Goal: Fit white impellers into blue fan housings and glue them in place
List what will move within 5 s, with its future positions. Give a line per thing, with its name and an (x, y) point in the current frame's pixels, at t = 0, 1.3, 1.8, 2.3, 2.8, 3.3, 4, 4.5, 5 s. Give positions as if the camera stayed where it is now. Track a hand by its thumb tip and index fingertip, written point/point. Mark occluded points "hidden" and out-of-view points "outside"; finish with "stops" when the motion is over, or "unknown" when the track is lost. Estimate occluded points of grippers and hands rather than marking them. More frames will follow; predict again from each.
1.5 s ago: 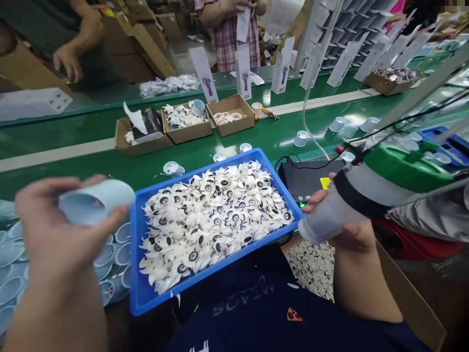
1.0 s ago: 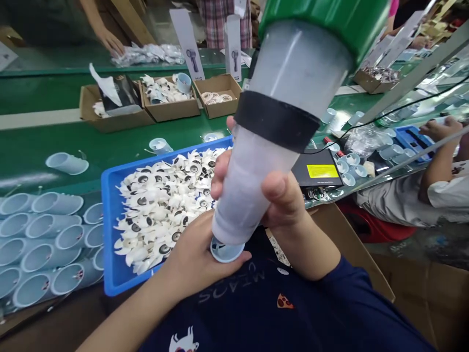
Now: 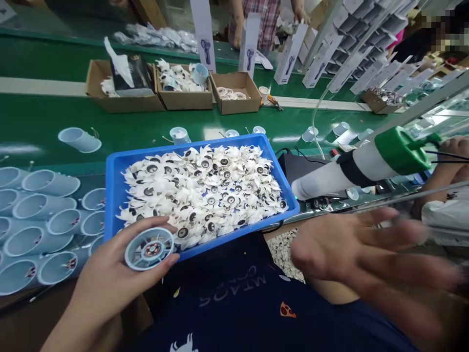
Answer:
translucent glue dispenser with green cap: (361, 166) (361, 166) (361, 166) (361, 166) (361, 166) (362, 171) (337, 136) (395, 161) (395, 161)
light blue fan housing: (150, 249) (134, 263) (178, 265) (175, 168) (180, 137) stops
light blue fan housing: hidden hidden hidden hidden hidden (107, 204) (245, 253) (158, 247) (138, 252)
white impeller: hidden (196, 242) (186, 262) (179, 166) hidden hidden hidden hidden hidden
left hand: (176, 247)/(166, 222) (146, 274)/(139, 243) (190, 272)/(186, 241) (192, 173)/(179, 146) (116, 153)/(89, 143) (154, 225)/(145, 192) (258, 253)/(248, 249) (186, 252)/(178, 222) (162, 256)/(152, 226)
right hand: (264, 189)/(264, 173) (206, 242)/(193, 231) (189, 268)/(187, 258) (271, 236)/(263, 229) unknown

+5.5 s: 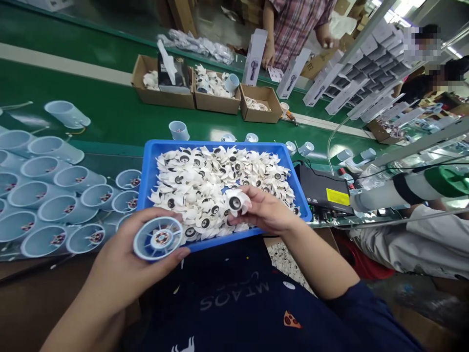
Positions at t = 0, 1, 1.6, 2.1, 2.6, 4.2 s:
translucent glue dispenser with green cap: (407, 189) (407, 189) (407, 189) (364, 189) (385, 196) (392, 189)
light blue fan housing: (158, 239) (222, 234) (232, 212) (218, 135) (243, 138) (243, 138)
light blue fan housing: (179, 130) (179, 130) (179, 130) (192, 141) (204, 151) (147, 248)
white impeller: (237, 202) (246, 221) (241, 211) hidden hidden hidden
left hand: (183, 244)/(171, 218) (232, 243)/(232, 211) (240, 219)/(241, 194) (228, 134)/(221, 128) (217, 164)/(212, 132) (170, 255)/(148, 227)
right hand: (233, 205)/(228, 198) (252, 231)/(247, 215) (278, 224)/(274, 215) (359, 202)/(354, 183) (380, 214)/(351, 190) (296, 219)/(308, 194)

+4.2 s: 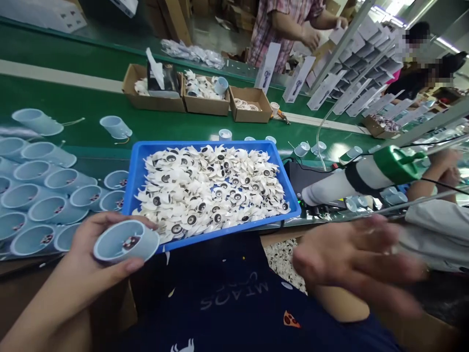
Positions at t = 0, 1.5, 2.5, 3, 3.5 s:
translucent glue dispenser with green cap: (361, 177) (361, 177) (361, 177) (349, 179) (341, 185)
light blue fan housing: (126, 242) (139, 254) (223, 218) (210, 130) (222, 134)
light blue fan housing: (116, 127) (116, 127) (116, 127) (116, 127) (164, 103)
white impeller: hidden (181, 234) (228, 214) hidden hidden
left hand: (149, 249)/(128, 223) (148, 265)/(139, 230) (228, 220)/(226, 193) (216, 118)/(209, 113) (187, 93)/(178, 87)
right hand: (274, 210)/(286, 184) (188, 234)/(179, 225) (250, 226)/(245, 213) (332, 190)/(343, 175) (332, 202)/(321, 179)

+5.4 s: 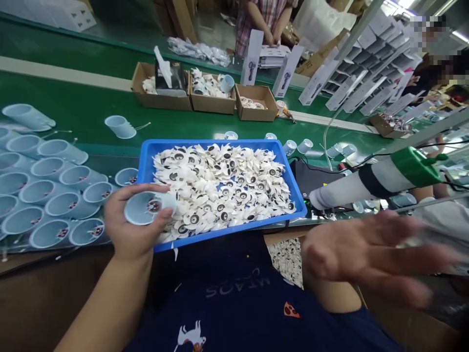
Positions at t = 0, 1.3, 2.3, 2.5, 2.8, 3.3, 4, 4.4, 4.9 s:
light blue fan housing: (150, 207) (152, 203) (188, 224) (198, 231) (206, 228) (228, 221) (228, 159) (228, 131) (228, 131)
light blue fan housing: (120, 126) (120, 126) (120, 126) (120, 126) (120, 126) (120, 126) (120, 126) (181, 123) (194, 185)
white impeller: hidden hidden (228, 213) (232, 215) (230, 212) (236, 219) hidden hidden hidden
left hand: (177, 204)/(154, 189) (164, 204)/(148, 188) (197, 235)/(194, 204) (209, 242)/(205, 208) (218, 237)/(214, 206) (236, 225)/(237, 196) unknown
right hand: (288, 209)/(316, 182) (216, 223)/(202, 230) (242, 213)/(222, 208) (245, 212)/(226, 209) (237, 218)/(230, 207) (240, 222)/(237, 209) (326, 229)/(324, 222) (368, 207)/(382, 191) (362, 186)/(338, 170)

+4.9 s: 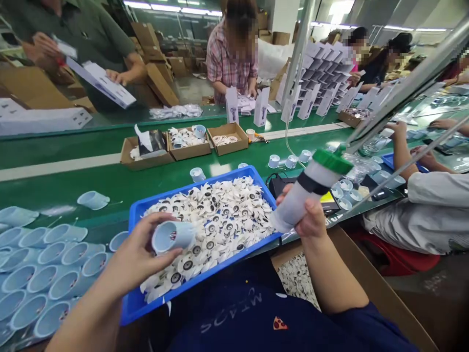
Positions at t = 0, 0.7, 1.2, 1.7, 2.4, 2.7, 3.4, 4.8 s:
translucent glue dispenser with green cap: (311, 188) (267, 168) (295, 161) (351, 167) stops
light blue fan housing: (174, 237) (239, 274) (224, 263) (139, 270) (156, 266) (151, 268) hidden (184, 176)
white impeller: hidden hidden hidden hidden hidden hidden (201, 255) (185, 175)
left hand: (187, 249)/(180, 223) (247, 276)/(240, 262) (231, 279)/(224, 241) (151, 264)/(127, 256) (158, 270)/(139, 257) (158, 271)/(138, 258) unknown
right hand: (305, 201)/(292, 188) (242, 237)/(225, 212) (279, 193)/(259, 178) (213, 246)/(203, 247) (218, 245)/(217, 243) (218, 252)/(218, 253) (205, 257)/(203, 246) (236, 257)/(230, 247)

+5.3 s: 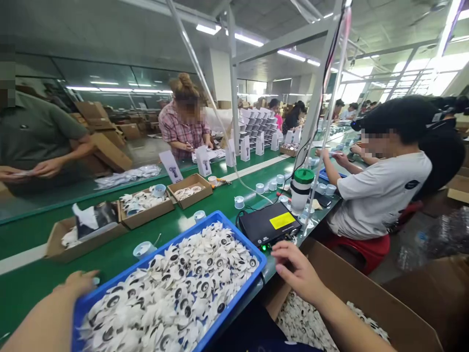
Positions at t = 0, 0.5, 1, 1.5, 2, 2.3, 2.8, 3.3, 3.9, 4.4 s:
translucent glue dispenser with green cap: (301, 189) (277, 215) (206, 245) (210, 256) (268, 214) stops
light blue fan housing: (69, 325) (100, 339) outside outside outside outside outside outside (135, 282) (99, 269)
white impeller: hidden hidden hidden hidden hidden hidden (181, 320) (182, 333) (136, 278) hidden
right hand: (278, 264)/(272, 255) (270, 225)/(272, 208) (200, 287)/(189, 267) (194, 299)/(191, 272) (218, 287)/(212, 275) (203, 303)/(201, 315) (175, 331)/(178, 321) (183, 328)/(187, 322) (200, 308)/(187, 305) (279, 245)/(280, 232)

